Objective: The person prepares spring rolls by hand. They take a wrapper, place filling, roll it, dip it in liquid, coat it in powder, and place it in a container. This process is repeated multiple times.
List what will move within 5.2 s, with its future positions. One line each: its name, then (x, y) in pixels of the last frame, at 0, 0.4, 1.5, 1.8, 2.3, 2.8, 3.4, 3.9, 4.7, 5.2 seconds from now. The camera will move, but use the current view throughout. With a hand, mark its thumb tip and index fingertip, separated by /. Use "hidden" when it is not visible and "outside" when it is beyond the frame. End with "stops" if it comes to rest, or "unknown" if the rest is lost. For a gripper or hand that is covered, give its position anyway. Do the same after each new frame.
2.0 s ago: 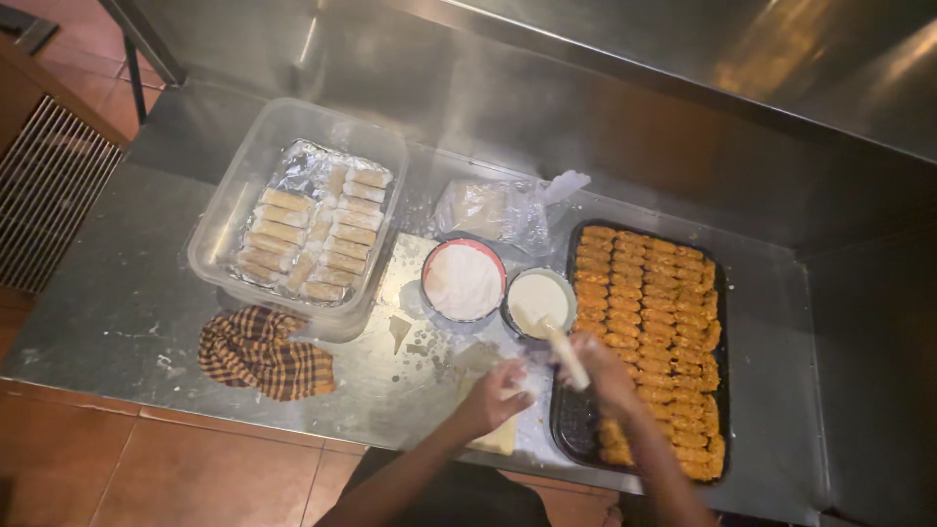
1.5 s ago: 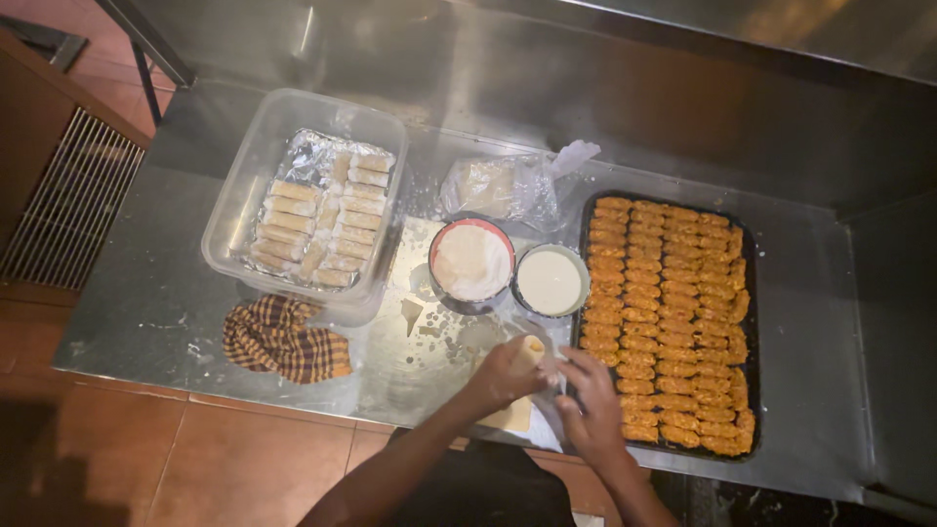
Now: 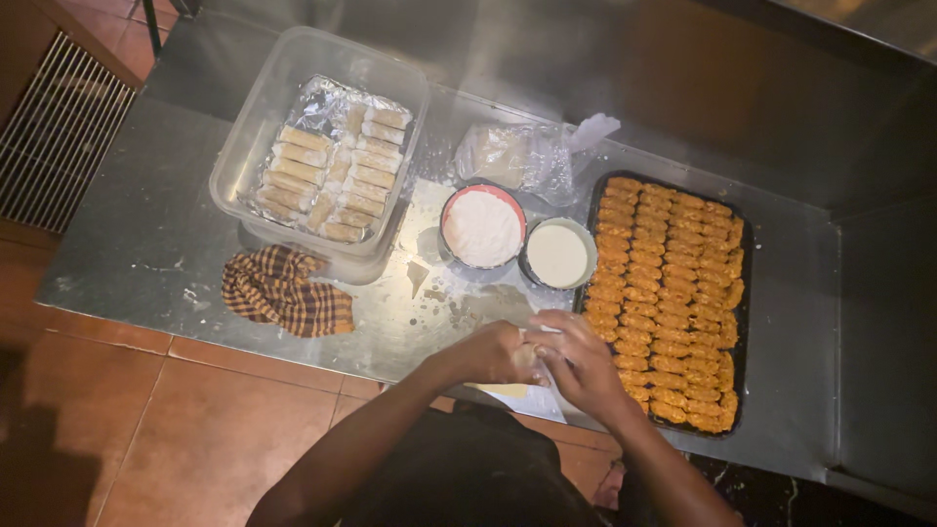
spring roll: (524, 356) (528, 337) (503, 306) (497, 239) (470, 233) (581, 245) (563, 244) (555, 302) (540, 315) (536, 323)
left hand: (541, 386)/(548, 345) (538, 349)/(532, 334) (509, 296)/(478, 280) (466, 302)/(439, 281) (410, 335)/(402, 325) (433, 338)/(426, 327) (475, 343)/(467, 333) (566, 308)/(577, 311) (558, 335)/(546, 310) (549, 337)/(545, 311)
right hand: (544, 351)/(534, 338) (535, 366)/(533, 339) (500, 313)/(495, 295) (504, 256)/(505, 238) (468, 239)/(472, 231) (570, 254)/(579, 217) (560, 258)/(566, 231) (553, 333)/(570, 316) (537, 346)/(547, 311) (555, 326)/(553, 306)

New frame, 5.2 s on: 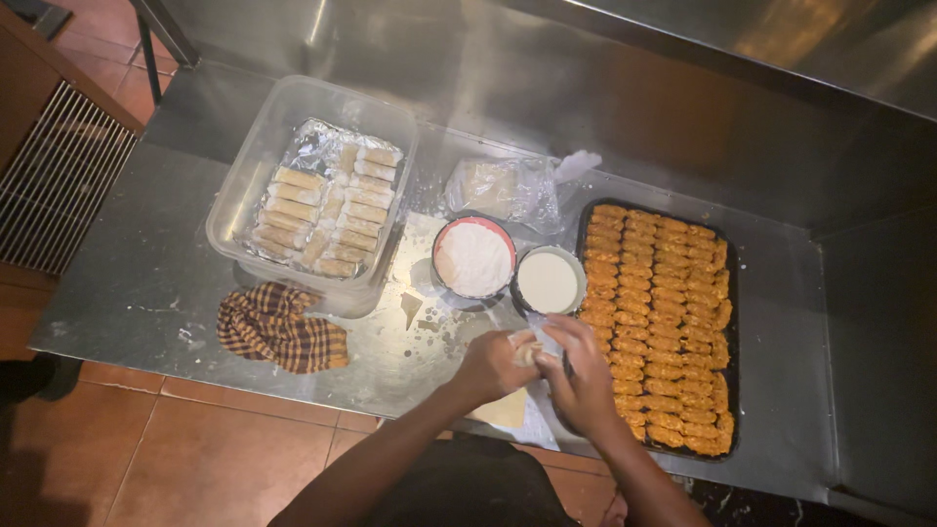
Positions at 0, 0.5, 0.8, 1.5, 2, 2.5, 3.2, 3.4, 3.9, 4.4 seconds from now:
spring roll: (527, 354) (519, 345) (514, 347) (496, 332) (480, 310) (463, 254) (481, 222) (397, 169) (321, 184) (313, 169)
left hand: (540, 368)/(536, 343) (518, 346)/(518, 323) (519, 341)/(514, 319) (508, 348)/(498, 313) (489, 320)/(454, 293) (423, 340)/(410, 329) (389, 398)/(387, 400) (383, 391)/(377, 392) (317, 407)/(313, 406) (401, 374)/(394, 369)
right hand: (545, 357)/(543, 337) (514, 377)/(524, 351) (526, 345)/(530, 342) (512, 323)/(517, 303) (494, 317)/(490, 306) (458, 250)/(457, 256) (490, 215)/(479, 220) (398, 176)/(396, 174) (313, 189)/(321, 186) (401, 208)/(401, 196)

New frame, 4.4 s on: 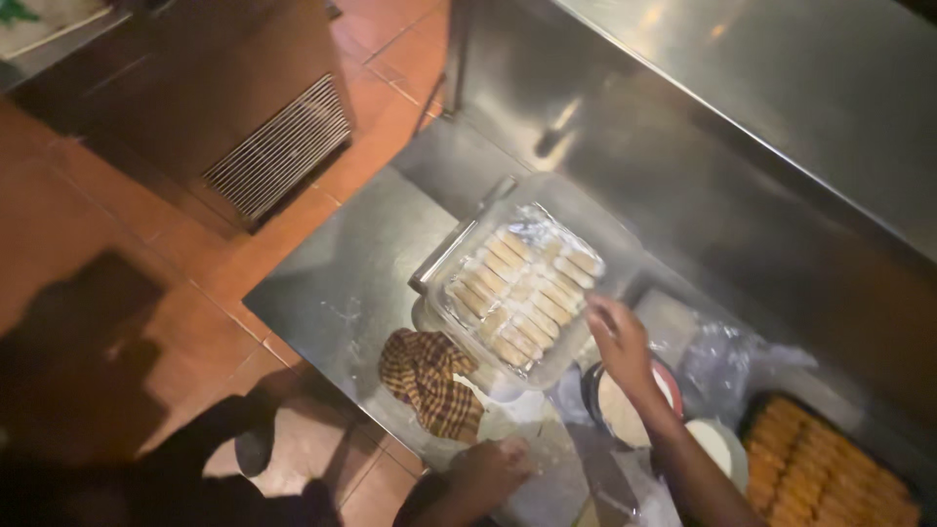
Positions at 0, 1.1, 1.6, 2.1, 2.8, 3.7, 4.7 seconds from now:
left hand: (521, 473)/(512, 460) outside outside outside outside outside/(583, 517) outside/(575, 517)
right hand: (592, 318)/(594, 303) outside outside (644, 472)/(676, 465) (653, 475)/(665, 474) (651, 518)/(653, 505) outside/(578, 511)

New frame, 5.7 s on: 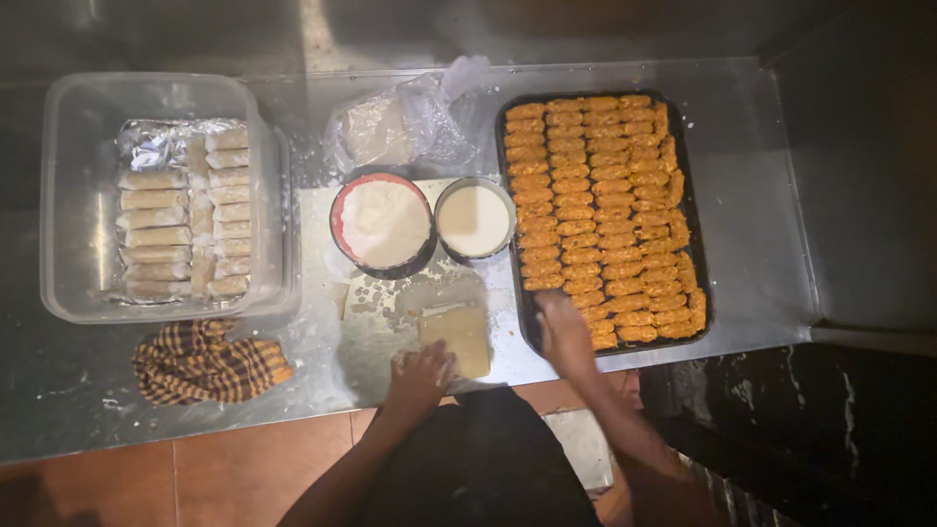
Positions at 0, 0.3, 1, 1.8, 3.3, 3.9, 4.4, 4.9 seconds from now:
spring roll wrapper: (455, 341) (455, 341) (455, 334) (453, 332) (457, 314) (455, 307) (460, 299) (488, 258)
left hand: (443, 378)/(447, 352) (451, 377)/(447, 354) (454, 377)/(444, 346) (450, 362)/(451, 349) (450, 332)/(454, 313) (451, 319)/(446, 304) (453, 311)/(443, 295) (411, 343)/(385, 302)
right hand: (540, 319)/(538, 298) (553, 304)/(540, 283) (449, 375)/(453, 373) (473, 361)/(462, 349) (462, 324)/(459, 312) (465, 318)/(462, 301) (473, 312)/(460, 298) (495, 272)/(494, 263)

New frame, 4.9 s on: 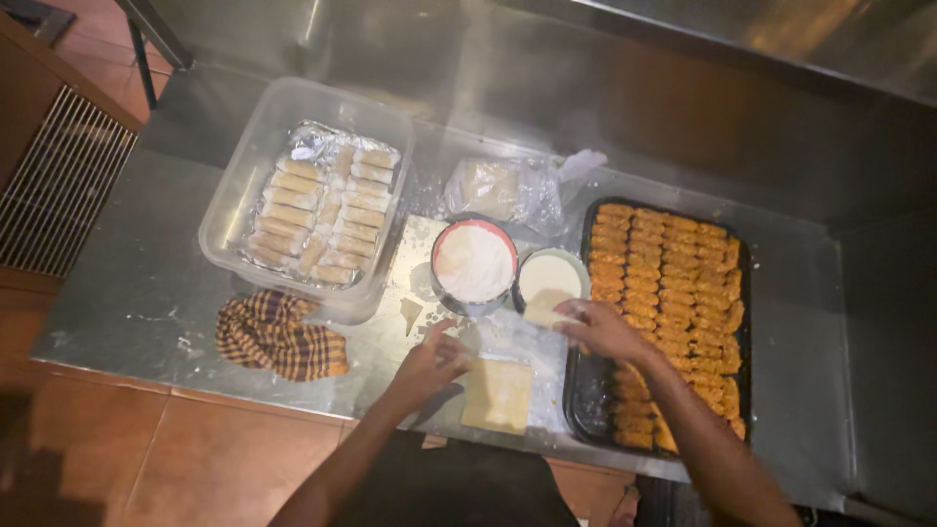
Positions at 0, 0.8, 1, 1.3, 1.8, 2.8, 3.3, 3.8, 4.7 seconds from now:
spring roll wrapper: (553, 315) (575, 318) (524, 346) (514, 340) (504, 359) (497, 375) (501, 367) (499, 363) (504, 351)
left hand: (468, 366)/(454, 323) (508, 381)/(499, 358) (548, 360)/(547, 344) (536, 357)/(528, 347) (524, 379)/(520, 351) (516, 397)/(515, 366) (511, 370)/(501, 351) (511, 370)/(502, 359) (508, 378)/(504, 355)
right hand: (559, 328)/(557, 321) (585, 305)/(570, 308) (545, 349)/(532, 340) (551, 377)/(550, 354) (511, 400)/(509, 354) (512, 379)/(508, 367) (513, 363)/(515, 364) (506, 376)/(503, 370) (504, 355)/(514, 313)

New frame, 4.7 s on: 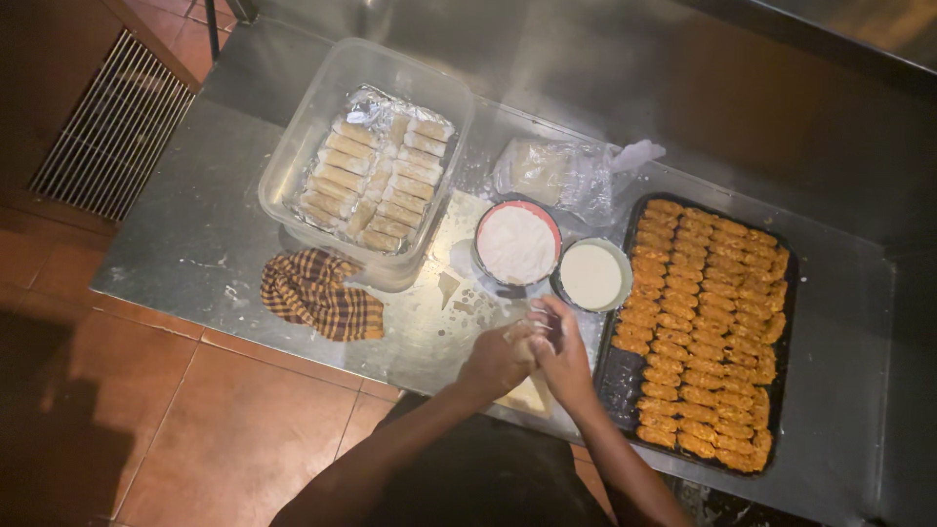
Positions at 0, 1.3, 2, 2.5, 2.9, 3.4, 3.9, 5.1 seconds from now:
spring roll wrapper: (536, 334) (499, 251) (593, 267) (615, 270) (602, 270) (582, 327) (562, 339) (546, 356)
left hand: (538, 361)/(534, 338) (441, 350)/(429, 336) (465, 366)/(457, 356) (476, 373)/(472, 364) (487, 372)/(481, 364) (594, 337)/(601, 329) (579, 362)/(573, 338) (566, 381)/(567, 348)
right hand: (536, 338)/(549, 297) (498, 259)/(497, 249) (596, 266)/(604, 240) (606, 275)/(620, 257) (590, 276)/(606, 245) (577, 354)/(607, 336) (567, 383)/(578, 347) (566, 351)/(559, 336)

